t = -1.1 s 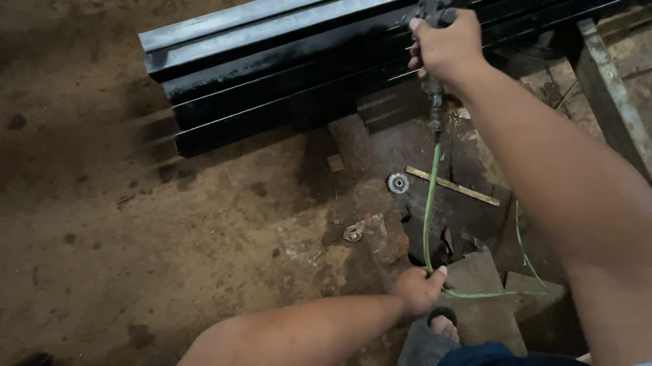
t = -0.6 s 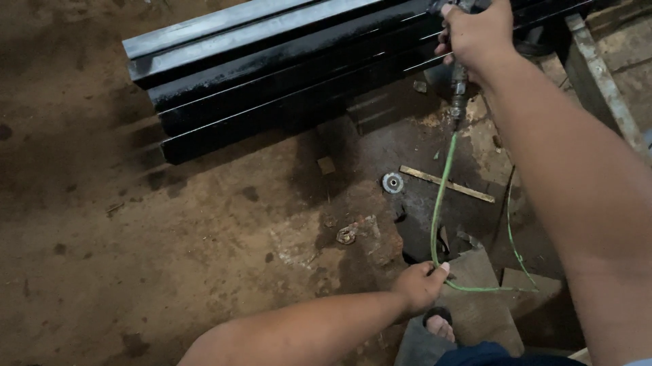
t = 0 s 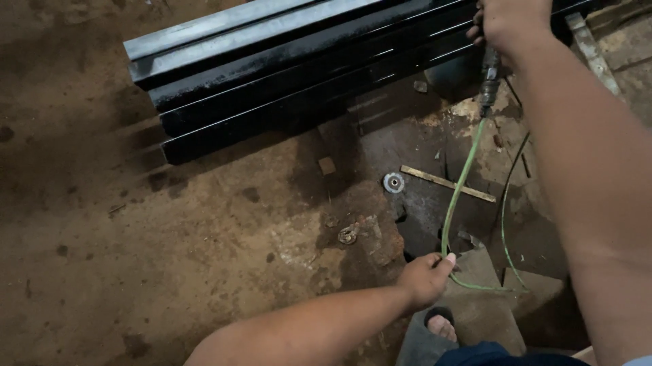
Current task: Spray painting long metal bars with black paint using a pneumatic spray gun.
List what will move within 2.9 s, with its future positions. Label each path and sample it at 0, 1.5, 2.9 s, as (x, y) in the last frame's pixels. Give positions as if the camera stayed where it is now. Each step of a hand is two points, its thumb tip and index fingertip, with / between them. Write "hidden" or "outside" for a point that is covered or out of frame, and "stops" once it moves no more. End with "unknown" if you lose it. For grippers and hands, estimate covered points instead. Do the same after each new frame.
metal pneumatic spray gun: (493, 43) (488, 44) (463, 47)
left hand: (453, 253)/(452, 267) (450, 253)/(447, 261) (464, 265)/(454, 271)
right hand: outside/(479, 11) outside/(473, 7) outside/(441, 7)

